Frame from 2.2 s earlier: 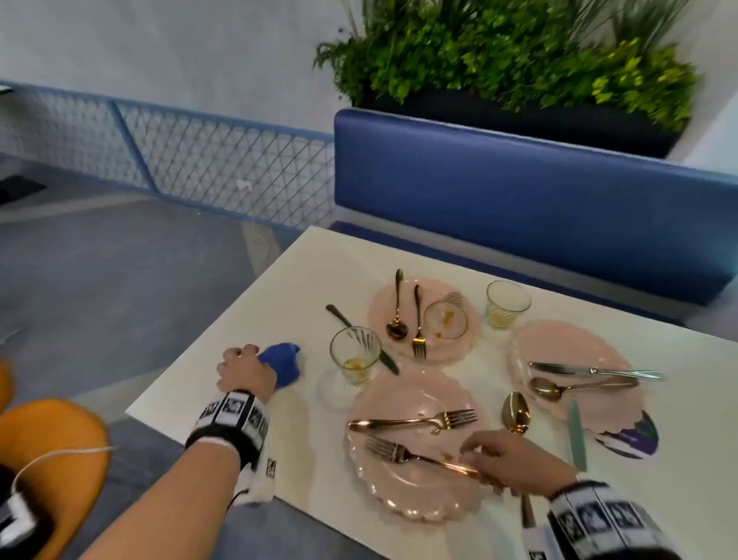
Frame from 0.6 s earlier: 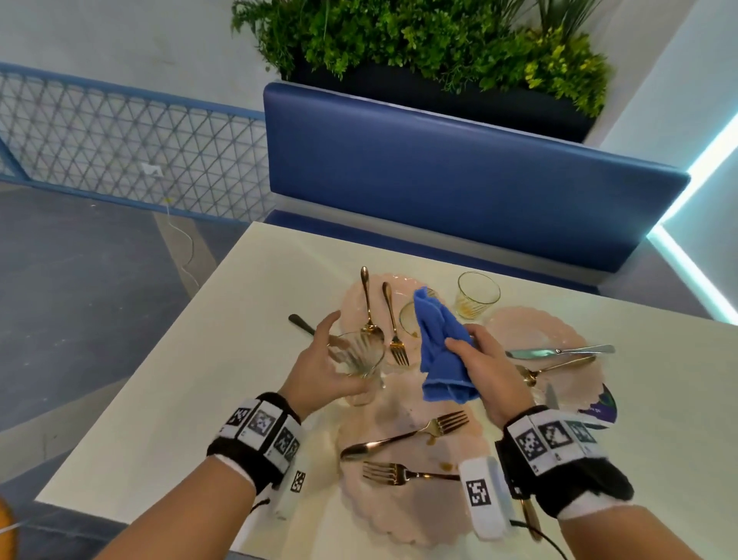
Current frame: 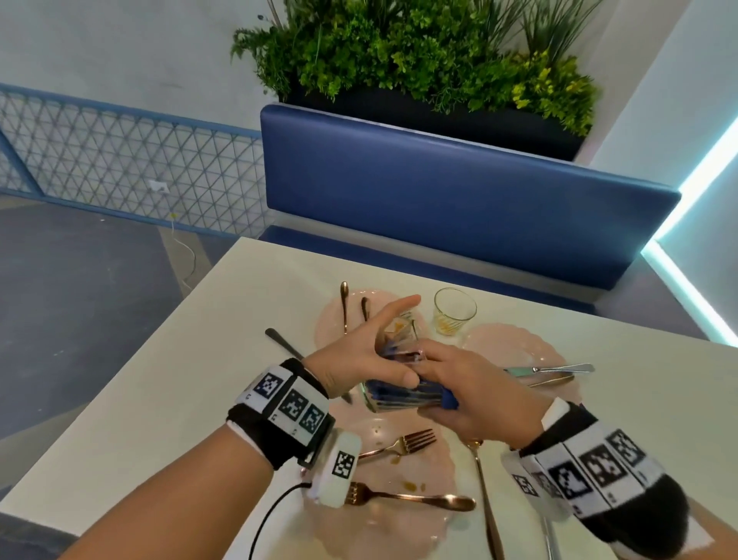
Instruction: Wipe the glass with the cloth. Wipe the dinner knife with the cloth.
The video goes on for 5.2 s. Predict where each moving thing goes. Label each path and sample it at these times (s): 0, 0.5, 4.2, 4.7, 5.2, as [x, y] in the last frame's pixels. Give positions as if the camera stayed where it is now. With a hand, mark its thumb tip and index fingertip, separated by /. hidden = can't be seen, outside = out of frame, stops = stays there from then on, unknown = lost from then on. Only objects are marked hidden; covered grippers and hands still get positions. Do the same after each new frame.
blue cloth: [413, 390] [465, 360] [447, 360] [448, 381] [448, 406]
clear ribbed glass: [394, 372] [468, 341] [220, 338] stops
silver dinner knife: [298, 364] [298, 364] [298, 364] [319, 379] [383, 359]
left hand: [418, 385]/[423, 300] [464, 292]/[456, 314] [274, 336]/[287, 309] [298, 355]/[303, 359] [365, 378]/[369, 365]
right hand: [412, 415]/[380, 372] [450, 395]/[432, 335] [462, 337]/[434, 340] unknown

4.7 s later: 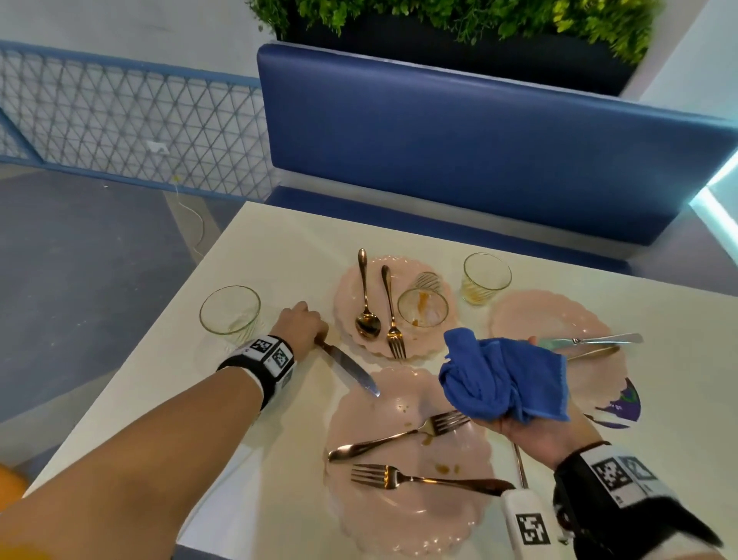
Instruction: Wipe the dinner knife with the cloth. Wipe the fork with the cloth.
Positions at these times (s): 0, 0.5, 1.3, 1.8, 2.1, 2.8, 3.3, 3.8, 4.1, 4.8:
blue cloth: [488, 365] [491, 395] [525, 325] [444, 351] [429, 397] [452, 451] [511, 356] [524, 380] [526, 404] [442, 369]
silver dinner knife: [341, 359] [415, 343] [462, 352] [490, 323] [443, 344] [310, 377] [289, 422] stops
copper-colored fork: [400, 436] [400, 436] [400, 436] [400, 436] [400, 436] [400, 436] [400, 436] [420, 436] [403, 431] [435, 406]
left hand: [317, 331]/[321, 335] [394, 361]/[397, 346] [452, 370]/[454, 358] [435, 386]/[449, 408] [397, 363]/[406, 329] [315, 361]/[323, 367] [302, 420]/[289, 417] [395, 426]/[380, 416] [385, 429]/[384, 433] [420, 395]/[422, 409]

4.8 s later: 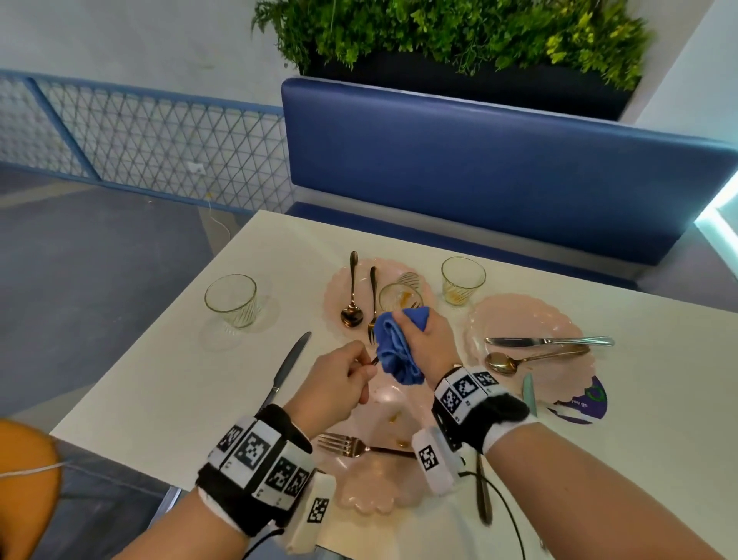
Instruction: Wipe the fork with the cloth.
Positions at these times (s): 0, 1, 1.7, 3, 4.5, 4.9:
blue cloth: [399, 345] [367, 331] [389, 422] [478, 386] [412, 324] [392, 328]
copper-colored fork: [375, 361] [377, 302] [262, 360] [247, 386] stops
copper-colored fork: [383, 450] [383, 450] [383, 450] [389, 449] [409, 351] [410, 317]
left hand: [372, 361]/[371, 371] [373, 351]/[374, 366] [280, 344]/[288, 351] [396, 439]/[395, 453] [401, 365]/[404, 386] [382, 360]/[394, 381]
right hand: [392, 307]/[400, 322] [369, 307]/[363, 318] [358, 394]/[370, 402] [489, 347]/[460, 355] [428, 299]/[414, 313] [405, 304]/[394, 314]

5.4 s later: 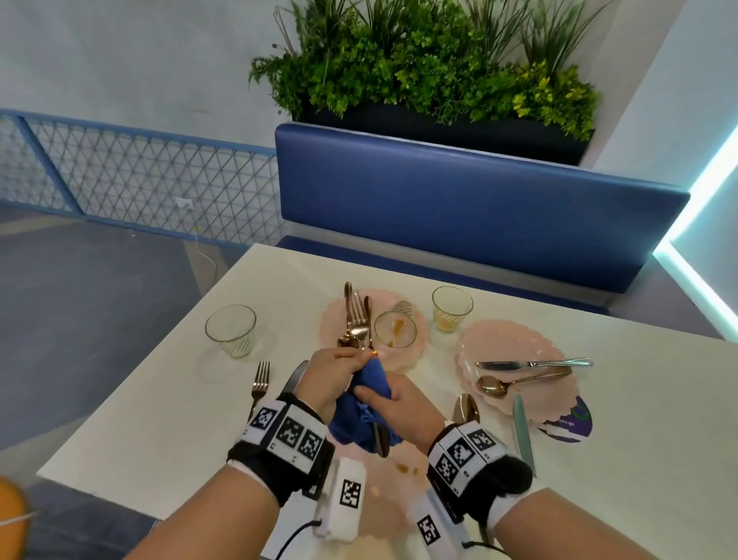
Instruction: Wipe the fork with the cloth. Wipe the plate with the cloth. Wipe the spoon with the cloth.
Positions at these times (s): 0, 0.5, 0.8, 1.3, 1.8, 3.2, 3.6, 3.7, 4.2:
blue cloth: [363, 408] [425, 377] [436, 375] [430, 387] [387, 423] outside [729, 520] [704, 510] [595, 457]
copper-colored fork: [369, 360] [283, 397] [294, 408] [295, 423] stops
large pink scalloped plate: [383, 473] [383, 473] [383, 473] [369, 447] [382, 384] [649, 499] [662, 535] stops
gold spoon: [467, 413] [467, 413] [467, 413] [467, 413] [467, 413] [467, 413] [467, 413] [467, 413] [498, 464]
left hand: [368, 349]/[376, 354] [293, 401]/[292, 412] [285, 417]/[285, 409] [310, 409]/[308, 404] [317, 348]/[325, 355] [585, 422]/[575, 420] [599, 466]/[586, 480] [577, 462]/[568, 468] [473, 457]/[462, 458]
right hand: [350, 390]/[359, 400] [432, 352]/[414, 353] [459, 351]/[421, 346] [438, 397]/[434, 375] [386, 469]/[370, 422] [667, 533]/[643, 511] outside/[709, 480] [724, 480]/[684, 472] [603, 428]/[586, 429]

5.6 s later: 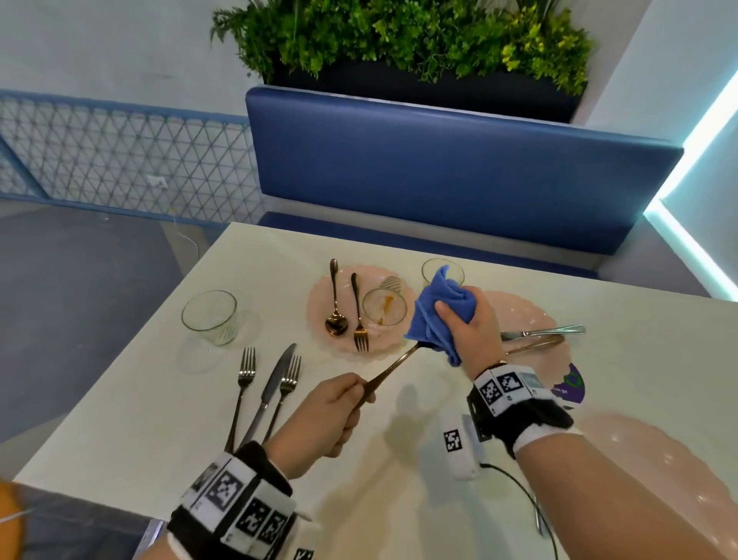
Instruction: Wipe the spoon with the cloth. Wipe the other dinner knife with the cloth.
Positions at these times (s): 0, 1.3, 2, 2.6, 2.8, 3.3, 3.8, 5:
blue cloth: [439, 314] [397, 421] [557, 336] [611, 411] [585, 426] [505, 383] [479, 330] [367, 431]
gold spoon: [392, 368] [286, 399] [301, 416] stops
silver dinner knife: [539, 517] [539, 517] [539, 517] [543, 447] [533, 429] [492, 396] [447, 360] [312, 377]
left hand: [357, 384]/[372, 401] [287, 380]/[293, 387] [374, 388]/[375, 389] [533, 461]/[515, 460] [512, 440]/[511, 448] [503, 403]/[506, 411] [431, 373]/[431, 382] [299, 365]/[309, 366]
right hand: [437, 297]/[444, 294] [374, 392]/[380, 400] [588, 312]/[555, 303] [623, 374]/[593, 389] [586, 390]/[570, 405] [502, 352]/[491, 373] [498, 301]/[476, 316] [336, 413]/[347, 420]

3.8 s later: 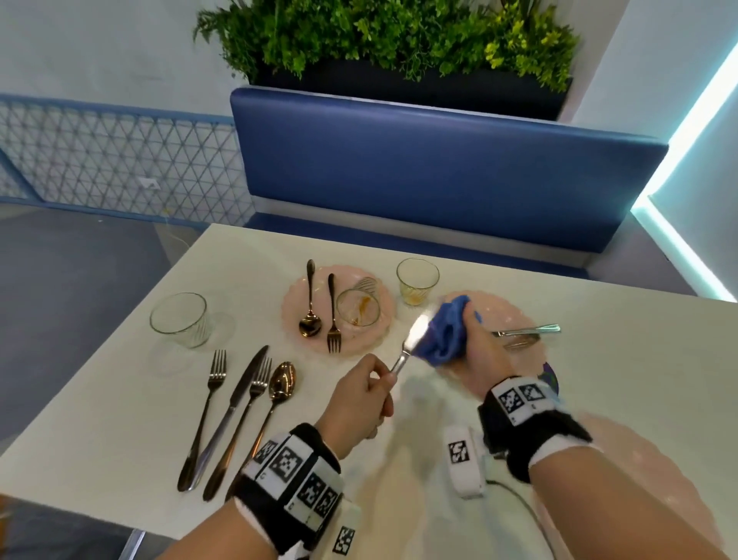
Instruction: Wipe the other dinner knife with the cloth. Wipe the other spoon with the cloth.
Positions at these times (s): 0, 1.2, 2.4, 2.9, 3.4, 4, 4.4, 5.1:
blue cloth: [445, 331] [328, 435] [390, 308] [389, 317] [354, 339] [421, 326] [428, 324] [395, 351]
silver dinner knife: [400, 363] [276, 380] [301, 440] stops
gold spoon: [310, 300] [310, 300] [311, 299] [308, 290] [349, 290] [379, 299] [417, 329] [417, 320]
left hand: [391, 375]/[389, 384] [265, 368]/[273, 369] [317, 290]/[308, 294] [314, 283]/[309, 290] [354, 285]/[350, 293] [351, 264]/[350, 266] [395, 347]/[394, 367] [395, 362]/[392, 387]
right hand: [463, 302]/[442, 317] [296, 417]/[309, 423] [410, 270]/[389, 289] [401, 288]/[381, 303] [332, 324]/[337, 330] [402, 313]/[411, 304] [439, 298]/[436, 305] [393, 329]/[391, 330]

